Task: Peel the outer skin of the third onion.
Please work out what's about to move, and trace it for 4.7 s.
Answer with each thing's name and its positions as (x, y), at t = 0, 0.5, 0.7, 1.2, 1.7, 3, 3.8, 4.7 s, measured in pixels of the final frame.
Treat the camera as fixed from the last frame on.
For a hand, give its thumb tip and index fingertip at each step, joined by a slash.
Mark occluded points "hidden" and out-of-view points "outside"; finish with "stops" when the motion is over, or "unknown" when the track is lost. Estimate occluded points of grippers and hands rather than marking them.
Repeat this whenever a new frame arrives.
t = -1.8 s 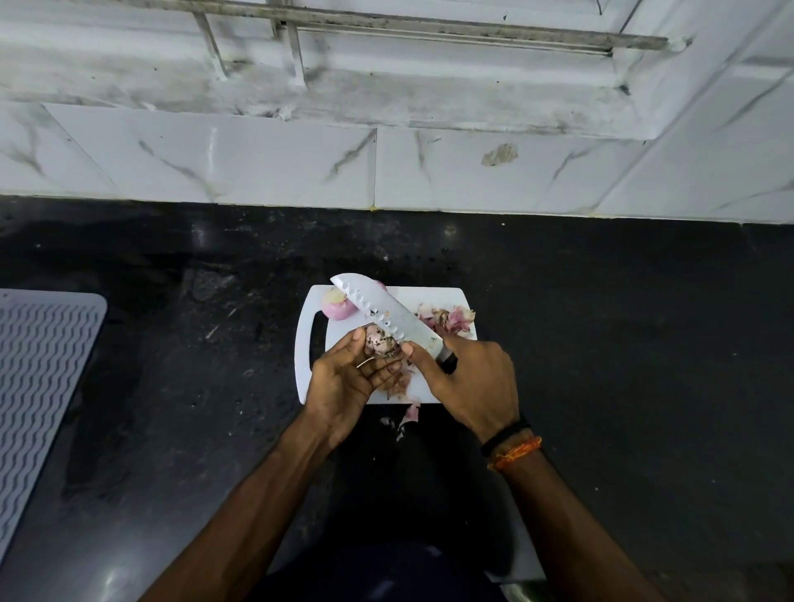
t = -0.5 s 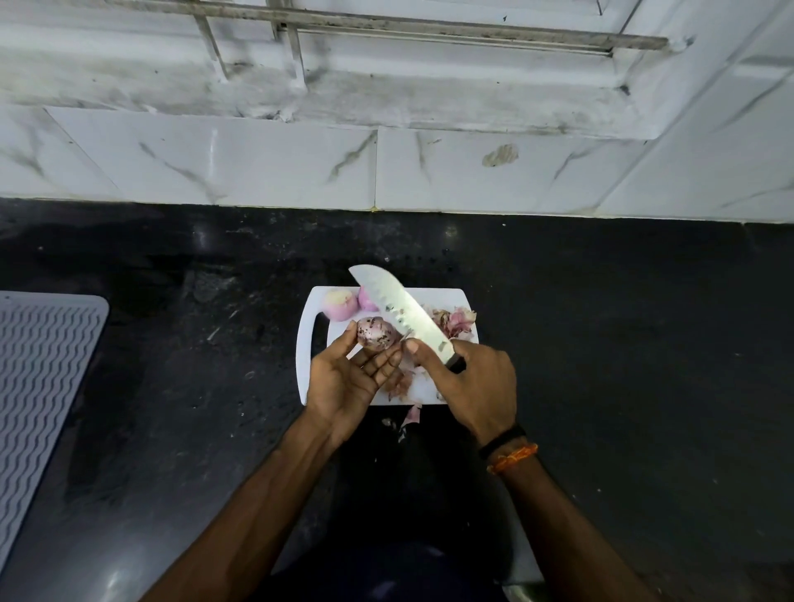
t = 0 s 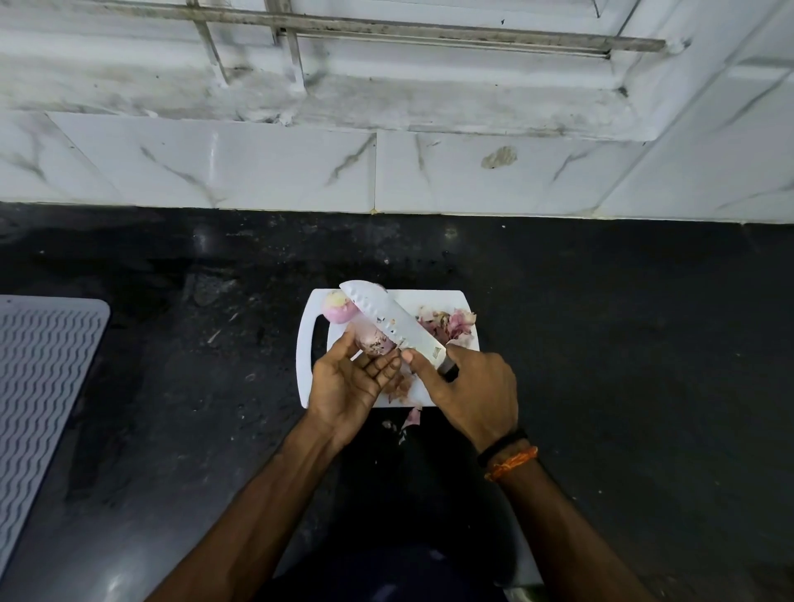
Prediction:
steel kitchen knife with black handle: (399, 325) (403, 315) (399, 318) (402, 315) (405, 310) (420, 311) stops
right hand: (411, 352)/(442, 382) (415, 343)/(439, 367) (409, 347)/(441, 381) (414, 341)/(435, 366) (412, 343)/(443, 381) (431, 336)/(440, 356) (419, 360)/(439, 350) (437, 372)/(435, 352)

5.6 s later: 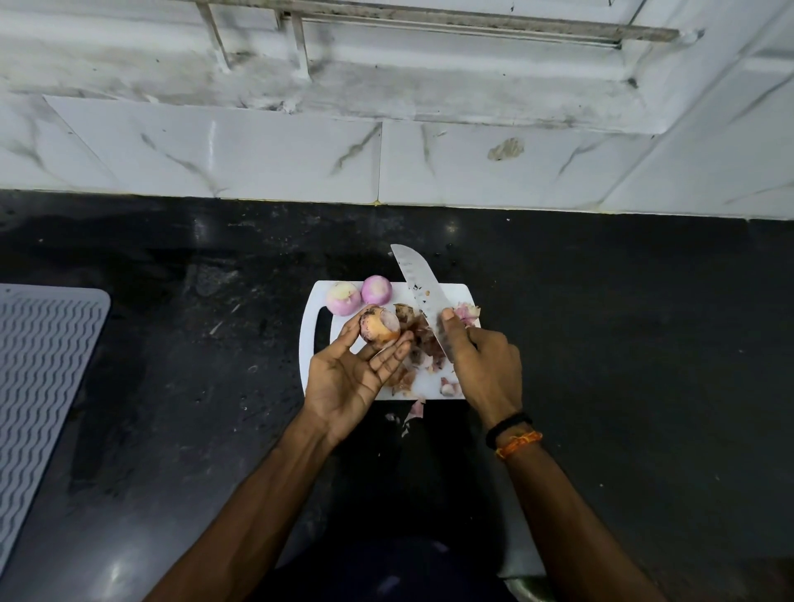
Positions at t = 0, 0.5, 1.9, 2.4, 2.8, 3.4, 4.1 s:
steel kitchen knife with black handle: (428, 297) (424, 310) (404, 301) (409, 302) (402, 305) (445, 295) (410, 302)
small red onion with mottled skin: (380, 325) (377, 324) (387, 329) (394, 332) (389, 329) (389, 324) (384, 327)
left hand: (367, 323)/(385, 315) (362, 323)/(386, 315) (372, 325)/(397, 322) (383, 334)/(394, 324) (385, 334)/(384, 315) (375, 324)/(385, 314) (368, 327)/(383, 314)
right hand: (448, 311)/(462, 362) (421, 333)/(447, 363) (420, 330)/(425, 348) (412, 323)/(436, 356) (409, 330)/(417, 349) (446, 327)/(453, 360) (423, 328)/(429, 351)

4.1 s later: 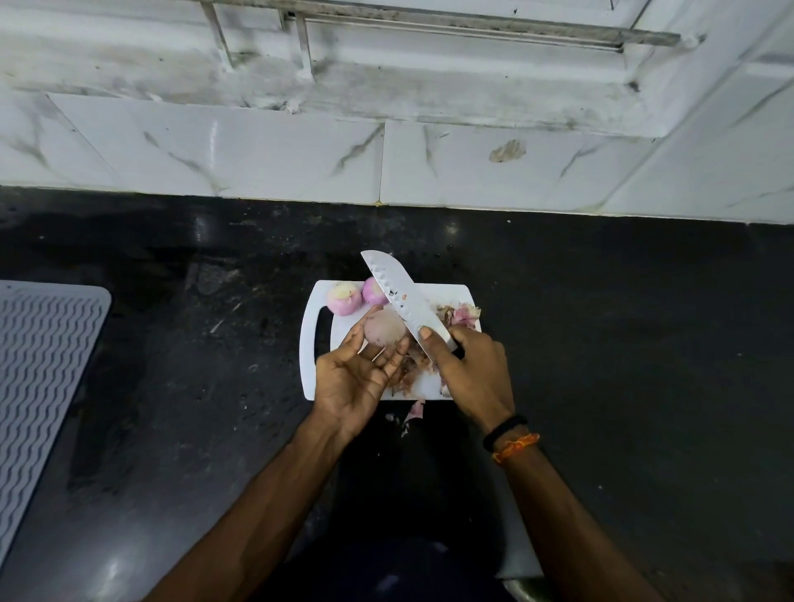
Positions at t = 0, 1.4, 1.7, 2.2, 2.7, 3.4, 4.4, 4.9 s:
steel kitchen knife with black handle: (411, 303) (412, 302) (411, 306) (407, 308) (405, 309) (392, 324) (405, 310) (410, 307)
left hand: (369, 327)/(384, 314) (374, 330)/(386, 319) (370, 326)/(390, 321) stops
right hand: (424, 329)/(430, 351) (420, 326)/(429, 350) (423, 330)/(439, 359) (422, 330)/(442, 356) (420, 332)/(440, 356) (409, 346)/(435, 367) (416, 336)/(437, 367) (421, 331)/(448, 369)

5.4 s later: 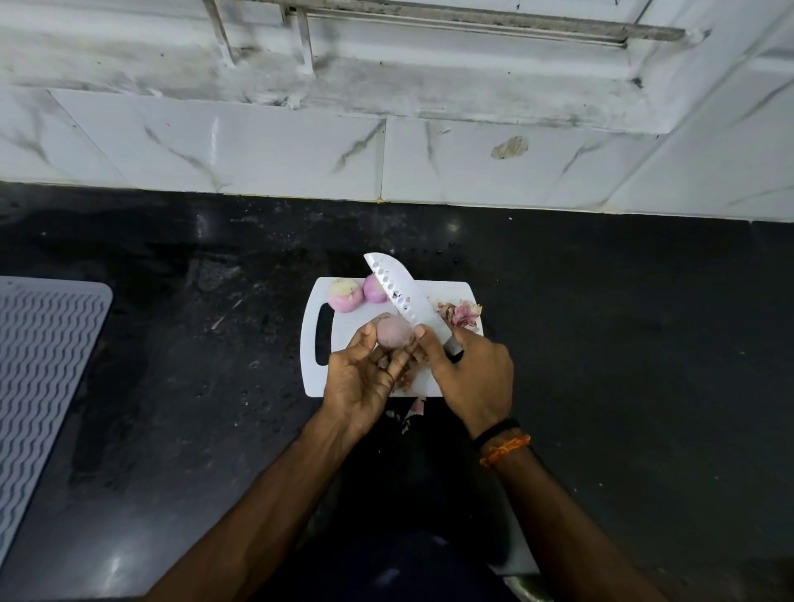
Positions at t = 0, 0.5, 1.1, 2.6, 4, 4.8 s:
left hand: (379, 327)/(389, 320) (377, 324)/(388, 326) (383, 327)/(396, 326) (384, 343)/(385, 314) (398, 352)/(398, 324) (380, 333)/(384, 315)

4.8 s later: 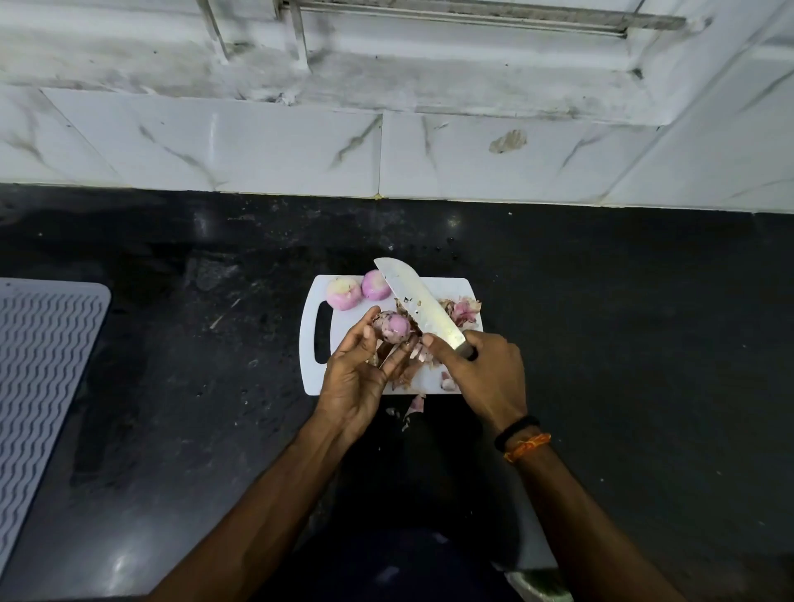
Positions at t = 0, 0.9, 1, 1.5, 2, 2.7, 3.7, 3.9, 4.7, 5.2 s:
steel kitchen knife with black handle: (422, 305) (402, 316) (407, 307) (417, 295) (406, 295) (401, 298) (386, 315) (402, 295) (393, 300) (413, 304)
left hand: (379, 330)/(382, 312) (383, 346)/(378, 314) (383, 340)/(380, 313) (369, 324)/(382, 313) (369, 320)/(392, 313) (370, 320)/(395, 322) (381, 325)/(397, 329) (381, 326)/(389, 327) (374, 330)/(381, 326) (371, 329)/(379, 322)
right hand: (427, 334)/(451, 366) (423, 336)/(453, 368) (426, 330)/(451, 361) (419, 339)/(436, 331) (430, 325)/(432, 343) (427, 328)/(440, 353) (413, 339)/(426, 358) (427, 324)/(441, 350) (406, 324)/(428, 343) (419, 339)/(438, 354)

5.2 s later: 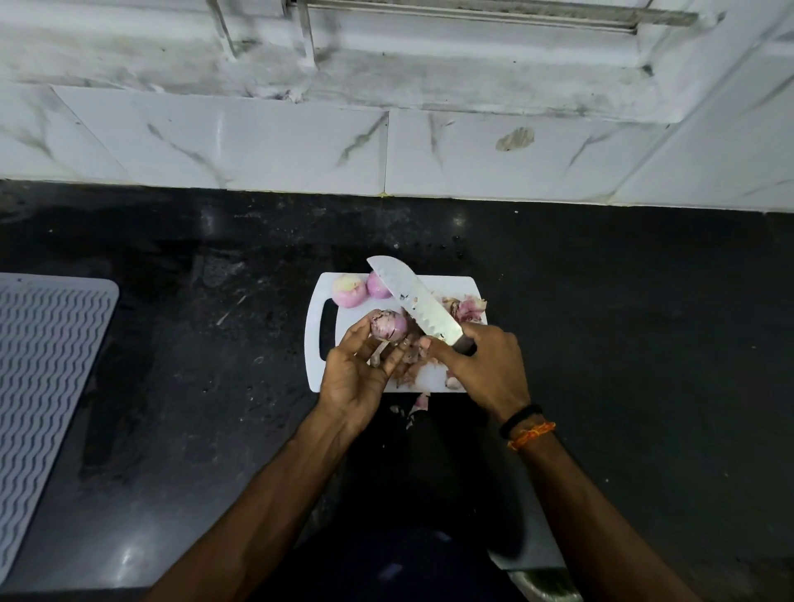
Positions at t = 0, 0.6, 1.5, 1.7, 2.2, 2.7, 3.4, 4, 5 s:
steel kitchen knife with black handle: (418, 302) (406, 302) (398, 317) (422, 303) (415, 302) (411, 302) (396, 311) (400, 300) (428, 296)
left hand: (376, 326)/(384, 319) (383, 338)/(386, 307) (386, 335)/(385, 310) (383, 326)/(385, 308) (389, 337)/(384, 303) (388, 332)/(384, 308) (388, 330)/(384, 315) (392, 335)/(381, 323) (380, 321)/(383, 318)
right hand: (424, 337)/(443, 352) (424, 326)/(448, 361) (407, 344)/(438, 372) (431, 332)/(452, 359) (434, 322)/(453, 358) (432, 326)/(459, 362) (419, 331)/(445, 363) (417, 320)/(437, 350) (428, 326)/(444, 339)

